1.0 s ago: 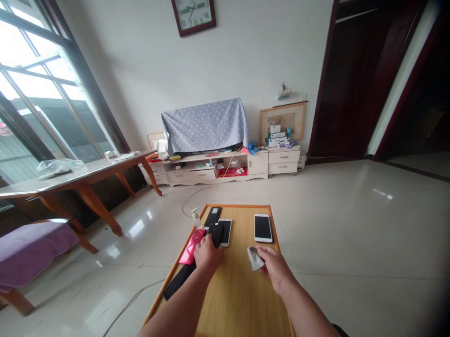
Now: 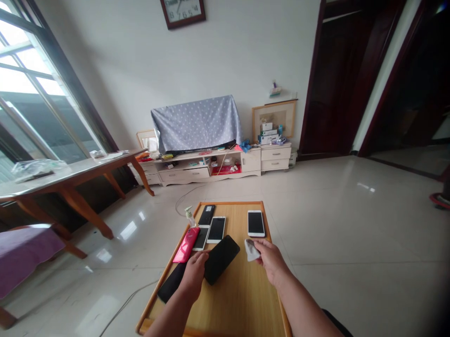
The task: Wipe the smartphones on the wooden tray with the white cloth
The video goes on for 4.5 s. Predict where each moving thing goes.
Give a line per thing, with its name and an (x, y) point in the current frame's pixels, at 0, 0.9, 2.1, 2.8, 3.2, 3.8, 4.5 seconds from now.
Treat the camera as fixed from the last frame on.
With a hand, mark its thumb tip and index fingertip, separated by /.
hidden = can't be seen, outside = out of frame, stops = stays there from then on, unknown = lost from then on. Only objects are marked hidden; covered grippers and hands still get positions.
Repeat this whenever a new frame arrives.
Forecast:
black smartphone: (221, 259) (234, 267) (228, 281) stops
small white cloth: (251, 250) (248, 254) (229, 281) (226, 284) (229, 283) (219, 292) (201, 308)
left hand: (210, 253)/(212, 254) (231, 285)/(225, 261) (225, 290)/(230, 282) (206, 317)/(205, 288) (204, 322)/(203, 291) (201, 328)/(201, 297) (198, 326)/(203, 298)
right hand: (253, 242)/(252, 242) (250, 244)/(249, 247) (236, 276)/(230, 276) (226, 296)/(224, 280) (220, 303)/(226, 280) (208, 311)/(215, 288) (195, 332)/(196, 308)

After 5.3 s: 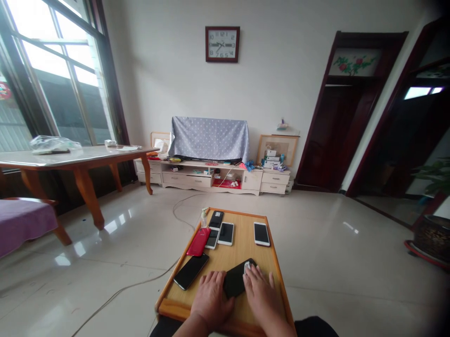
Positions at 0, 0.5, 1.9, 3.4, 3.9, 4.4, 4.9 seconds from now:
small white cloth: (247, 267) (250, 265) (229, 269) (230, 269) (231, 271) (234, 273) (234, 274)
left hand: (231, 300)/(228, 277) (232, 300)/(228, 277) (230, 297)/(225, 273) (230, 292)/(228, 269) stops
right hand: (244, 278)/(244, 268) (246, 276)/(247, 266) (230, 279)/(226, 270) (229, 279)/(226, 267) (230, 284)/(226, 268) (232, 285)/(229, 270) (232, 289)/(230, 274)

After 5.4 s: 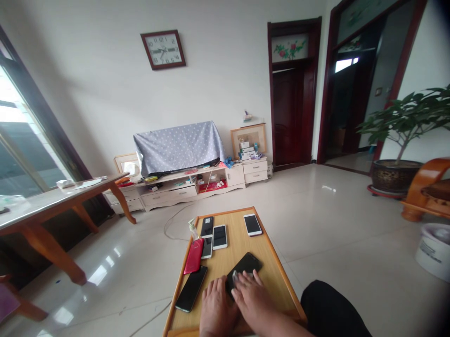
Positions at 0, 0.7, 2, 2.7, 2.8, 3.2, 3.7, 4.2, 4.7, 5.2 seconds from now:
small white cloth: (236, 276) (233, 283) (250, 270) (250, 267) (240, 277) (246, 269) (246, 266) (248, 260) (239, 266) (233, 272)
right hand: (235, 290)/(231, 278) (236, 298)/(229, 285) (249, 282)/(246, 273) (247, 277)/(245, 271) (239, 289)/(236, 281) (244, 277)/(243, 273) (245, 275)/(242, 270) (247, 268)/(245, 265) (240, 273)/(237, 269) (234, 280)/(230, 272)

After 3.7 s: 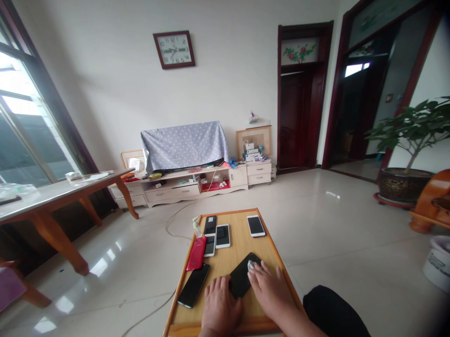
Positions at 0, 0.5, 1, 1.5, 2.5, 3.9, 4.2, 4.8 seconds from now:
small white cloth: (251, 266) (253, 260) (244, 265) (237, 271) (231, 275) (248, 253) (256, 262) (226, 279)
right hand: (250, 274)/(247, 270) (253, 267)/(250, 265) (245, 272)/(241, 268) (239, 278)/(234, 271) (231, 283)/(224, 275) (248, 261)/(245, 253) (255, 275)/(253, 264) (226, 291)/(221, 279)

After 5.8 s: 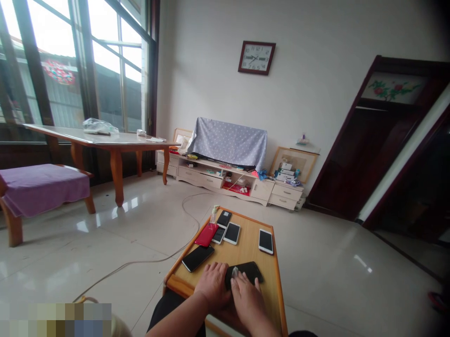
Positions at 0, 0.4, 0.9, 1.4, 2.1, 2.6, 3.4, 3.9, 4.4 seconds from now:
black smartphone: (243, 275) (243, 275) (243, 275) (244, 279) (250, 276) (250, 276) (252, 279) (262, 275) (262, 275)
small white cloth: (236, 272) (238, 271) (239, 276) (256, 274) (249, 286) (256, 291) (258, 281) (260, 277) (262, 274)
left hand: (232, 288)/(230, 272) (236, 292)/(231, 270) (235, 292)/(233, 271) (230, 296)/(235, 274) (248, 286)/(249, 289) (242, 298)/(246, 281) (239, 298)/(238, 276) stops
right hand: (234, 281)/(231, 273) (236, 283)/(236, 274) (240, 290)/(235, 278) (258, 275)/(255, 272) (251, 286)/(250, 288) (260, 286)/(257, 284) (261, 281)/(256, 280) (256, 286)/(258, 276) (254, 282)/(255, 273)

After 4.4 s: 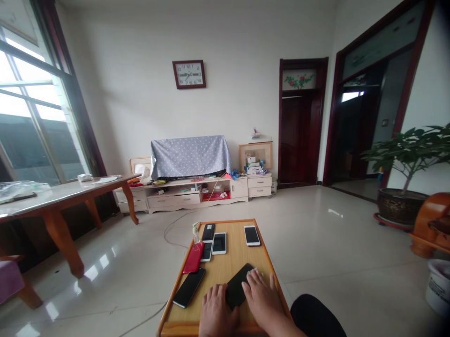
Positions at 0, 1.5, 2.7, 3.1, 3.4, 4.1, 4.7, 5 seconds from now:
small white cloth: (250, 273) (233, 280) (244, 270) (230, 284) (238, 270) (227, 280) (228, 272) (241, 260)
right hand: (244, 286)/(244, 276) (228, 292)/(221, 286) (237, 282)/(234, 275) (229, 293)/(221, 286) (234, 278)/(230, 273) (227, 293)/(217, 287) (229, 278)/(225, 273) (238, 264)/(236, 260)

